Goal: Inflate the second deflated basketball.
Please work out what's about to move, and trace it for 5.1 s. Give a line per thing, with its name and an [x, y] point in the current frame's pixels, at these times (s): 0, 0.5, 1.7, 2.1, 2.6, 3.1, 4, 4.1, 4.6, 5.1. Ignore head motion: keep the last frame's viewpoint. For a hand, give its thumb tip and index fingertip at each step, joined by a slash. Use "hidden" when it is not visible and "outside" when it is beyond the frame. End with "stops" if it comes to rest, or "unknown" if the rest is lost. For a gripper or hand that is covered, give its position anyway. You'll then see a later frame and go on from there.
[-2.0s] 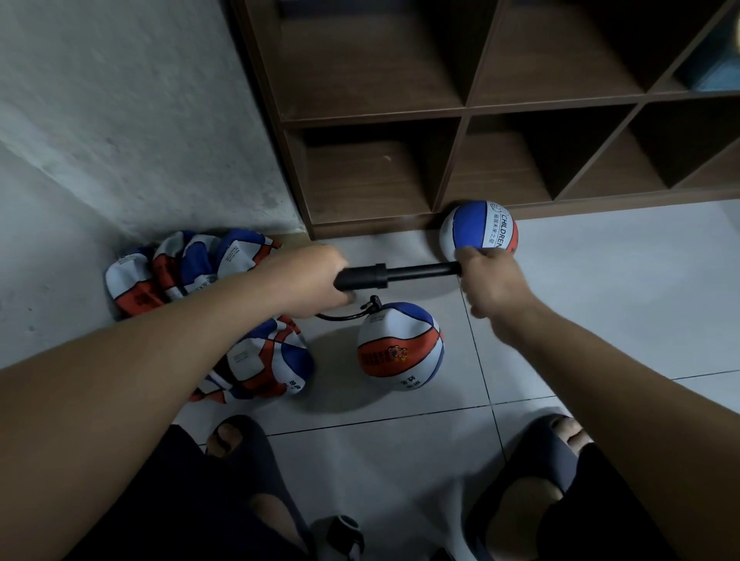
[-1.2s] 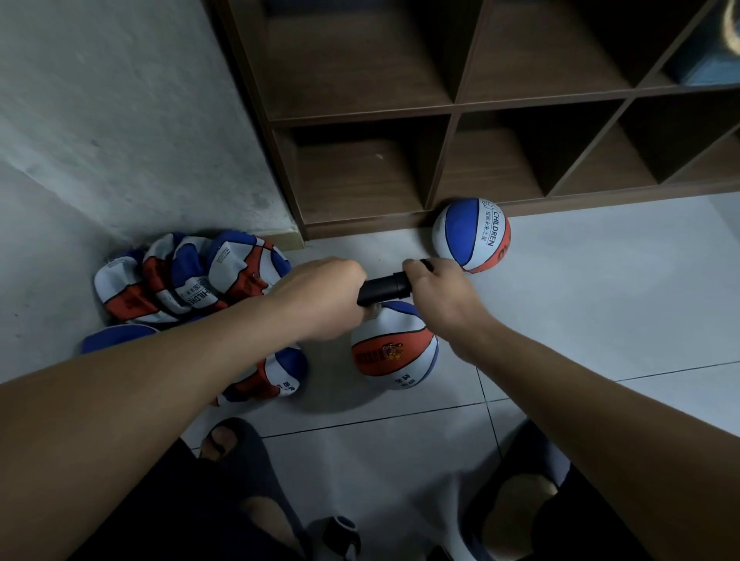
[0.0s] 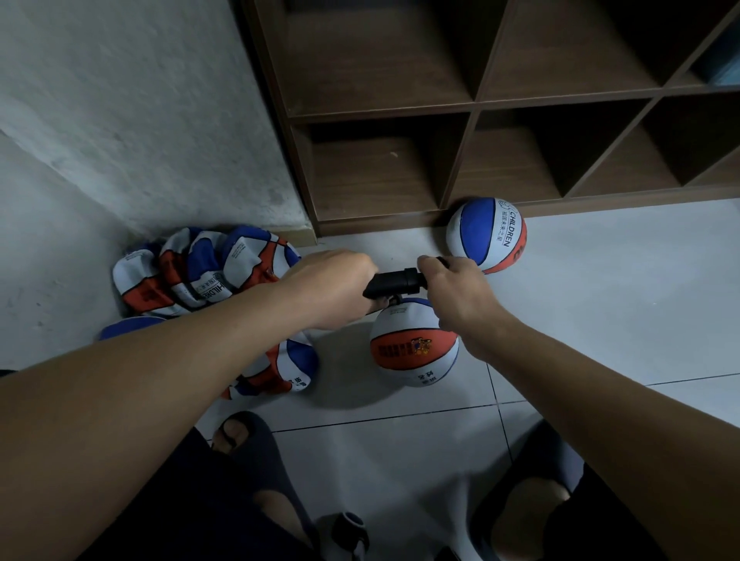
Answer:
black hand pump: [386, 283] [374, 284] [379, 281] [394, 280] [370, 279] [393, 284] [392, 281] [392, 282] [363, 264] [389, 270]
left hand: [385, 298]/[363, 303] [370, 296]/[347, 303] [380, 295]/[355, 301] [398, 297]/[371, 300] [370, 296]/[348, 300] [395, 298]/[371, 303] [387, 290]/[365, 300] [388, 292]/[365, 299] [358, 274]/[336, 277] [383, 276]/[362, 281]
right hand: [425, 258]/[421, 281] [464, 265]/[461, 277] [452, 258]/[449, 277] [436, 251]/[433, 273] [491, 254]/[486, 266] [432, 257]/[429, 278] [434, 254]/[433, 279] [430, 257]/[432, 283] [492, 245]/[490, 261] [435, 245]/[439, 275]

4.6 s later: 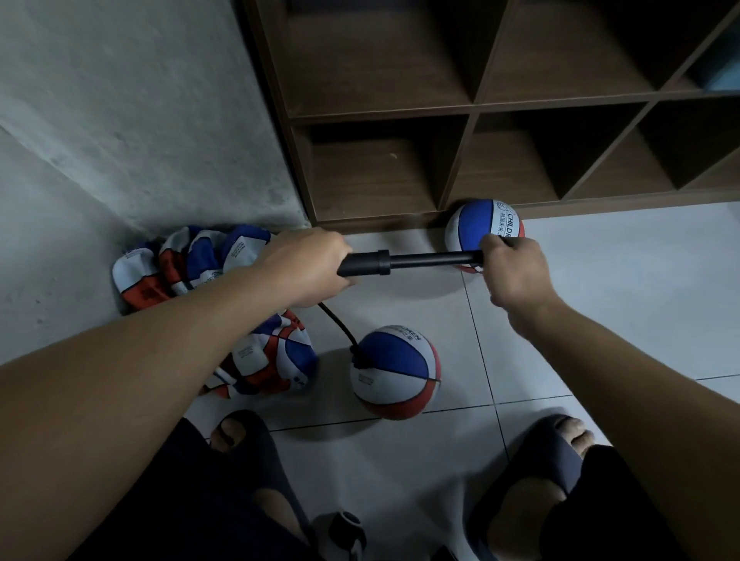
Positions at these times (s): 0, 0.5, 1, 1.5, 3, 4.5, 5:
black hand pump: [362, 264] [388, 270] [374, 266] [378, 271] [388, 269] [358, 255] [385, 256]
left hand: [357, 273]/[335, 277] [382, 276]/[361, 281] [369, 273]/[348, 276] [369, 276]/[350, 281] [384, 276]/[361, 282] [356, 262]/[334, 268] [377, 260]/[356, 264]
right hand: [490, 246]/[488, 261] [434, 245]/[437, 275] [464, 245]/[461, 265] [445, 252]/[446, 276] [424, 242]/[423, 270] [491, 235]/[488, 247] [422, 217]/[416, 254]

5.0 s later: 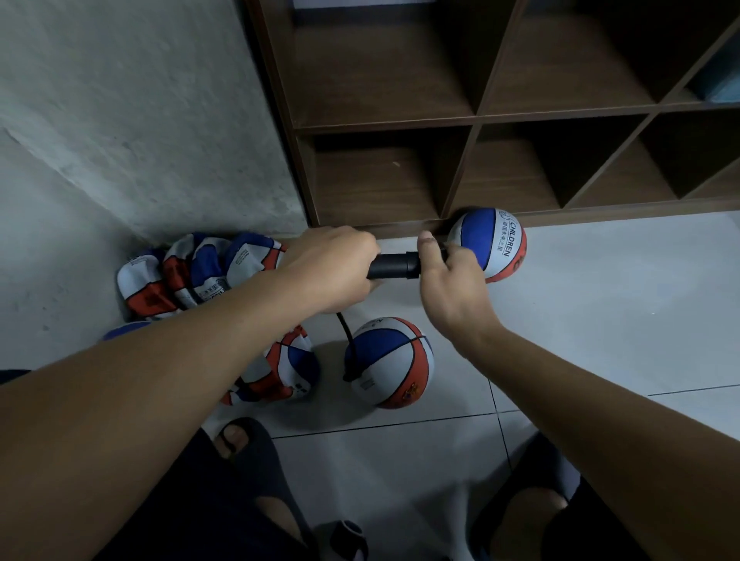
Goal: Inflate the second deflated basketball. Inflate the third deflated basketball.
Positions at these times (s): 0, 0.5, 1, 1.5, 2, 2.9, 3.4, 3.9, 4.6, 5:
black hand pump: [388, 266] [355, 259] [353, 312] [357, 299] [407, 187] [389, 210] [216, 233] [177, 263] [330, 214] [338, 220]
red, white and blue basketball: [388, 362] [377, 363] [390, 340] [390, 339] [544, 318] [567, 228] [556, 241] stops
deflated red, white and blue basketball: [281, 364] [281, 364] [281, 364] [281, 364] [281, 364] [281, 364] [281, 364] [272, 364] [373, 335] [386, 303]
left hand: [381, 270]/[360, 273] [350, 274]/[331, 271] [365, 336]/[350, 332] [360, 320]/[349, 316] [415, 223]/[406, 214] [395, 232]/[391, 226] [212, 269]/[203, 261] [174, 300]/[167, 286] [336, 260]/[330, 243] [349, 269]/[343, 252]
right hand: [426, 228]/[420, 264] [383, 423]/[370, 327] [373, 380]/[396, 294] [372, 377]/[393, 295] [519, 341]/[561, 279] [553, 246]/[600, 202] [355, 318]/[355, 293] [280, 357]/[257, 308] [362, 317]/[380, 283] [378, 294]/[407, 268]

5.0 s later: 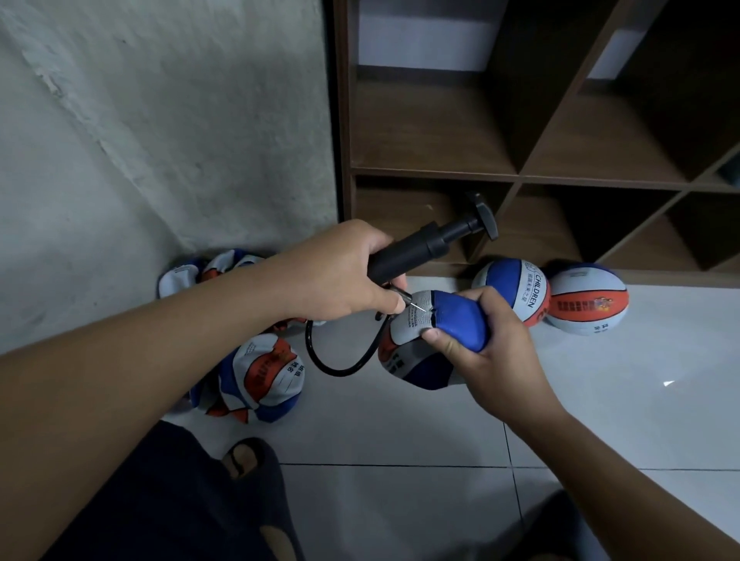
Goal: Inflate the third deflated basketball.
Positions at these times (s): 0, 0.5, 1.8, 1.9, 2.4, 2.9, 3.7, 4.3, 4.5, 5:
black hand pump: [399, 257] [402, 258] [421, 287] [422, 287] [413, 288] [403, 274] [405, 276] [414, 289] [414, 292] [398, 334]
deflated red, white and blue basketball: [430, 340] [430, 334] [429, 338] [429, 337] [423, 350] [437, 357] [439, 388] [442, 405] [441, 405] [431, 426]
left hand: [402, 303]/[400, 287] [403, 301]/[399, 289] [410, 318]/[404, 311] [410, 320]/[403, 311] [410, 325]/[414, 313] [403, 311]/[404, 301] [402, 314]/[407, 302] [408, 329]/[408, 316] [409, 334]/[408, 319] [404, 360]/[389, 355]
right hand: [426, 330]/[453, 309] [421, 324]/[449, 304] [407, 340]/[433, 318] [406, 340]/[428, 316] [406, 346]/[424, 310] [417, 334]/[428, 320] [421, 309]/[459, 347] [422, 321]/[464, 355] [420, 324]/[460, 358] [400, 395]/[414, 381]

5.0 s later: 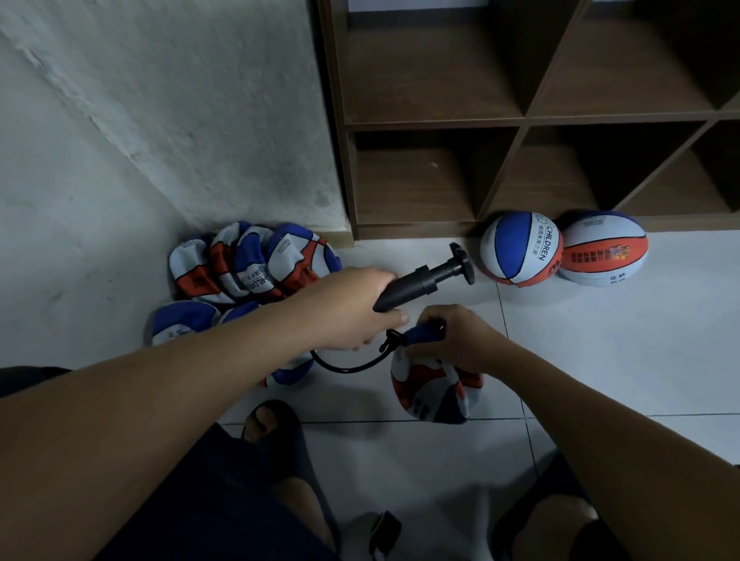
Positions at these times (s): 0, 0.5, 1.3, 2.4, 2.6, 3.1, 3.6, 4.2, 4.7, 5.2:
black hand pump: [400, 290] [389, 304] [375, 318] [385, 304] [400, 308] [376, 296] [399, 304] [378, 293] [403, 306] [381, 291]
deflated red, white and blue basketball: [435, 376] [412, 351] stops
left hand: [407, 315]/[392, 312] [390, 325]/[377, 323] [381, 337]/[361, 337] [384, 307]/[357, 317] [397, 315]/[375, 323] [376, 301]/[352, 310] [389, 309]/[374, 316] [371, 295]/[349, 305] [390, 310]/[378, 315] [375, 297]/[353, 307]
right hand: [407, 352]/[421, 338] [448, 288]/[435, 303] [488, 286]/[491, 294] [467, 287]/[464, 301] [447, 284]/[439, 304] [481, 273]/[473, 286] [453, 280]/[449, 304] [488, 283]/[494, 285] [440, 289]/[436, 308] [497, 275]/[513, 284]

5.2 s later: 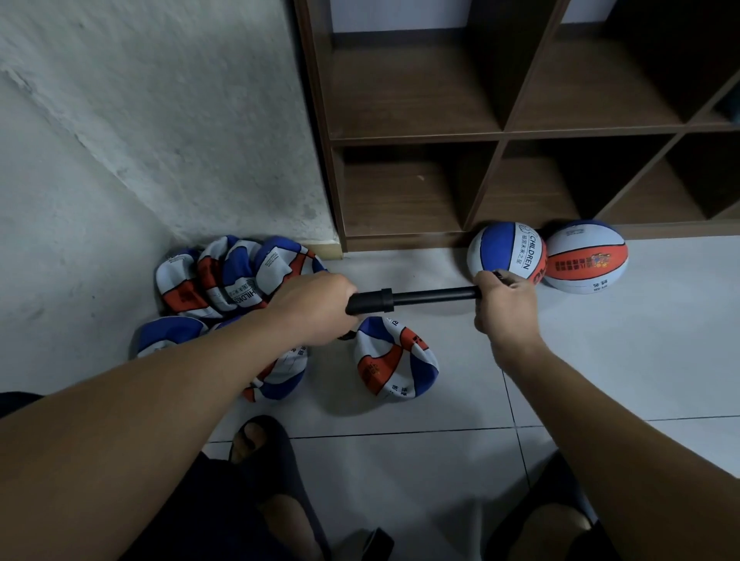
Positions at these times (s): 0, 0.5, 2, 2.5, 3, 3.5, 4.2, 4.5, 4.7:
black hand pump: [367, 302] [390, 314] [364, 301] [385, 307] [378, 303] [386, 305] [360, 300] [382, 312] [389, 318]
left hand: [361, 308]/[339, 319] [378, 320]/[368, 326] [356, 306]/[340, 314] [372, 310]/[358, 320] [373, 310]/[354, 318] [373, 309]/[358, 320] [362, 311]/[337, 321] [369, 314]/[354, 325] [374, 323]/[364, 332]
right hand: [481, 284]/[496, 292] [425, 291]/[420, 312] [470, 277]/[473, 299] [452, 288]/[449, 307] [445, 275]/[447, 301] [454, 286]/[448, 305] [473, 283]/[478, 300] [455, 297]/[453, 317] [427, 300]/[422, 321]

